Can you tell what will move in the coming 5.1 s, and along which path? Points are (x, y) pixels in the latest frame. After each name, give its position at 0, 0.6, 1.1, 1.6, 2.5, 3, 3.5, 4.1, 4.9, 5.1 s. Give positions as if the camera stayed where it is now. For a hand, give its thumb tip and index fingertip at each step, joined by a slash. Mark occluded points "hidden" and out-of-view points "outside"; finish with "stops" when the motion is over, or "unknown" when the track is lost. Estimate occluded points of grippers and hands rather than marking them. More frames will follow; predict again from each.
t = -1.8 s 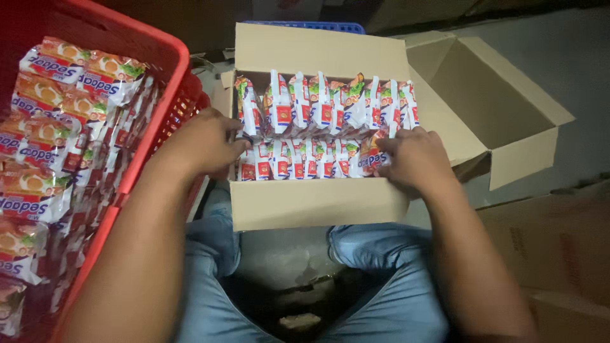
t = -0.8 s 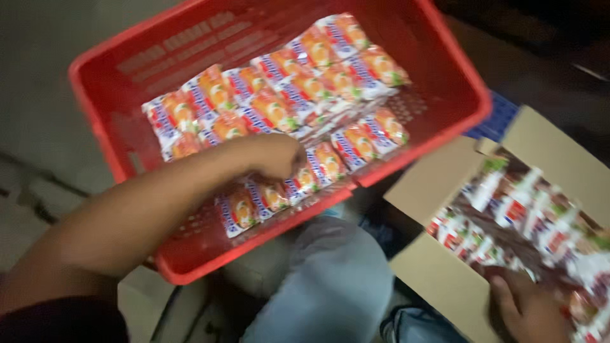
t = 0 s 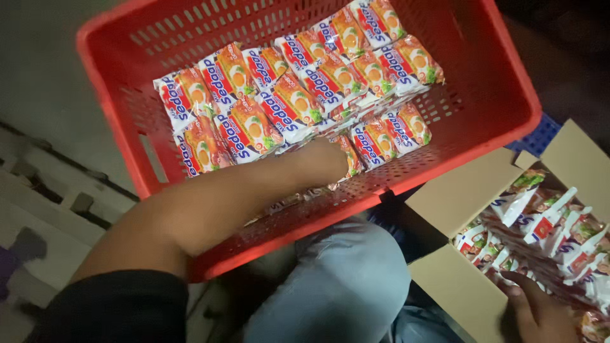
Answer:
Sedaap instant noodle packet: (346, 157) (533, 240) outside (602, 339) (575, 325) (578, 328) hidden hidden hidden outside
Sedaap instant noodle packet: hidden hidden hidden hidden hidden hidden hidden (348, 166) (470, 108) outside
left hand: (330, 169)/(329, 174) (551, 250)/(534, 197) (516, 222)/(519, 202) (486, 222)/(489, 205) (499, 225)/(497, 208) (502, 225)/(496, 207) (511, 165)/(519, 164) (364, 156)/(366, 163) (453, 126)/(449, 36) outside
right hand: (514, 286)/(502, 275) outside/(593, 301) outside outside outside/(588, 328) outside/(589, 325) (524, 311)/(538, 280) (518, 313)/(527, 279) (536, 312)/(547, 282) outside

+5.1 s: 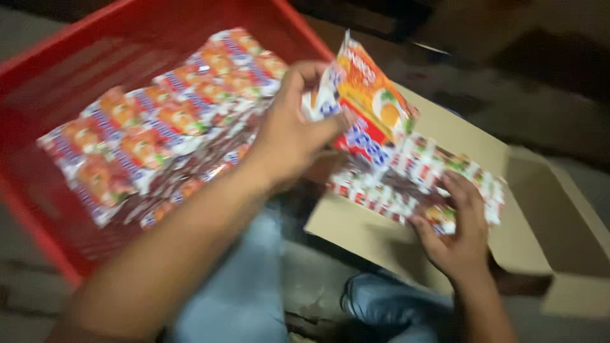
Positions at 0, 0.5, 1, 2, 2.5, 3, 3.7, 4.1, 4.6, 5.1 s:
Sedaap instant noodle packet: (367, 105) (491, 210) (447, 213) (437, 211) hidden hidden hidden hidden (436, 208) hidden
Sedaap instant noodle packet: hidden hidden hidden hidden hidden (231, 179) (238, 102) (400, 203) (532, 184) (429, 203)
left hand: (350, 121)/(329, 76) (408, 180)/(393, 149) (355, 180)/(357, 159) (377, 164)/(378, 143) (289, 127)/(306, 124) (226, 199)/(226, 202) (233, 97)/(243, 70) (416, 191)/(427, 146) (364, 172)/(370, 134) (347, 168)/(350, 132)
right hand: (415, 217)/(441, 178) (493, 235)/(507, 206) (449, 223)/(441, 206) (453, 219)/(445, 201) (406, 219)/(402, 198) (412, 224)/(413, 202) (399, 215)/(400, 194) (407, 259)/(459, 201) (557, 197)/(558, 191) (425, 227)/(426, 194)

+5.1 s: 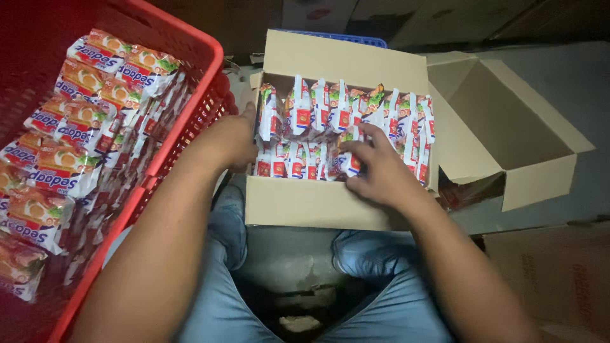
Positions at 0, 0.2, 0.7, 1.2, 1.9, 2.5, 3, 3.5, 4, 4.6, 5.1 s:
Sedaap instant noodle packet: (349, 156) (343, 160) (320, 158) hidden hidden hidden hidden hidden hidden hidden hidden
Sedaap instant noodle packet: hidden hidden hidden hidden hidden (153, 204) (147, 231) (77, 183) (341, 192) (329, 152) (323, 156)
left hand: (253, 152)/(248, 110) (254, 150)/(249, 110) (250, 148)/(247, 107) (247, 147)/(246, 109) (245, 129)/(244, 101) (148, 242)/(153, 235) (136, 256)/(139, 257) (26, 186)/(59, 148) (316, 163)/(334, 161) (270, 141)/(270, 121) (253, 144)/(257, 117)
right hand: (353, 182)/(343, 148) (356, 181)/(338, 154) (313, 175)/(319, 168) (298, 179)/(337, 185) (316, 184)/(321, 163) (374, 175)/(360, 163) (392, 168)/(378, 166) (364, 171)/(352, 144) (376, 224)/(387, 162) (330, 155)/(334, 132) (327, 165)/(326, 149)

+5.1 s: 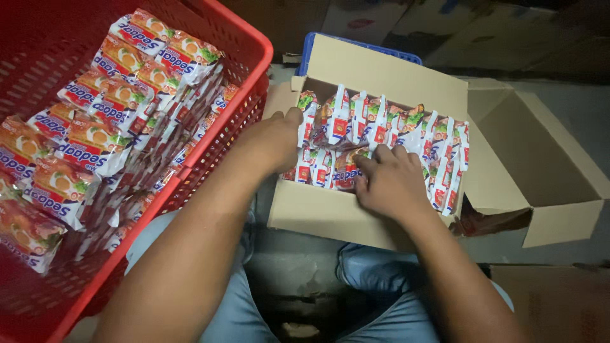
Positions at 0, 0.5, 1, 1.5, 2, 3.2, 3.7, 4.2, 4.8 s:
Sedaap instant noodle packet: (211, 140) (211, 140) (211, 140) (211, 140) (224, 142) (395, 153) (354, 163) (340, 167) (334, 169)
left hand: (289, 151)/(295, 124) (293, 131)/(294, 116) (88, 175)/(126, 182) (177, 229)/(182, 221) (230, 117)/(233, 133) (386, 170)/(347, 138) (291, 156)/(283, 117) (294, 153)/(283, 119) (232, 73)/(246, 59)
right hand: (358, 181)/(357, 164) (340, 192)/(346, 175) (329, 205)/(327, 181) (341, 200)/(336, 182) (346, 208)/(340, 185) (409, 201)/(426, 167) (353, 189)/(345, 164) (339, 188)/(340, 173) (332, 203)/(335, 174)

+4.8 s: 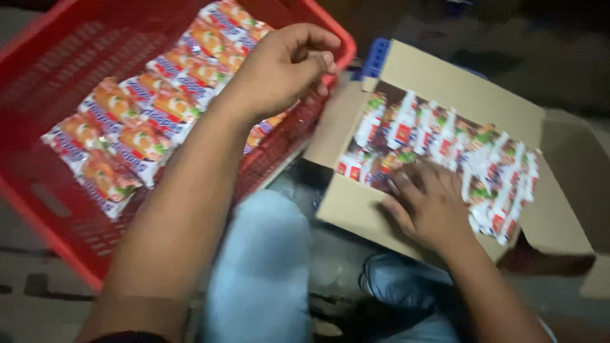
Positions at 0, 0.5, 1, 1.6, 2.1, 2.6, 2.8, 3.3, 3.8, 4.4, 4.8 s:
Sedaap instant noodle packet: (288, 100) (288, 100) (304, 109) (311, 83) (446, 194) (395, 166) (383, 166) (371, 168) (377, 169) stops
left hand: (324, 59)/(338, 48) (263, 142)/(270, 140) (289, 117)/(303, 112) (282, 104)/(297, 85) (418, 165)/(428, 175) (348, 148)/(340, 128) (350, 148)/(344, 131) (344, 143)/(342, 138) (275, 70)/(301, 58) (282, 137)/(290, 127) (294, 119)/(294, 126)
right hand: (385, 202)/(393, 174) (381, 199)/(380, 194) (377, 197)/(376, 185) (380, 200)/(378, 190) (416, 232)/(449, 162) (387, 179)/(394, 154) (371, 185)/(379, 158) (375, 175)/(377, 167) (390, 202)/(390, 176) (397, 229)/(404, 184) (396, 226)/(403, 180)

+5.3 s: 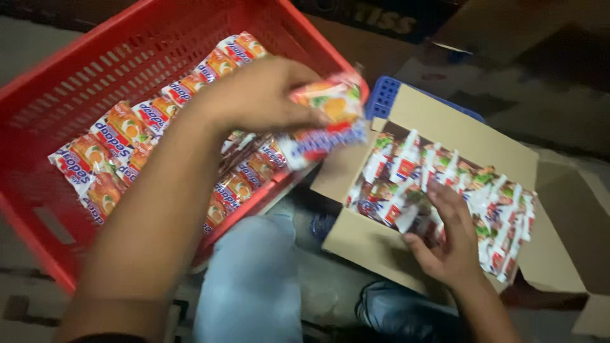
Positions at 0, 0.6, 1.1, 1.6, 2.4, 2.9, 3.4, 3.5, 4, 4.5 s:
Sedaap instant noodle packet: (324, 119) (570, 208) (474, 175) (403, 144) (390, 150) (386, 153) (391, 150) (398, 148) (396, 147) (403, 140)
left hand: (321, 124)/(319, 110) (418, 188)/(375, 167) (429, 199)/(399, 163) (412, 219)/(388, 212) (401, 218)/(389, 222) (400, 215)/(393, 212) (391, 181)/(394, 180) (392, 156)/(395, 175) (393, 152)/(373, 171) (404, 142)/(384, 169)
right hand: (408, 236)/(429, 193) (539, 220)/(581, 189) (455, 197)/(487, 151) (386, 166)/(388, 129) (385, 177)/(381, 150) (374, 177)/(383, 153) (381, 164)/(380, 138) (385, 172)/(403, 136) (385, 167)/(405, 139) (395, 163)/(407, 137)

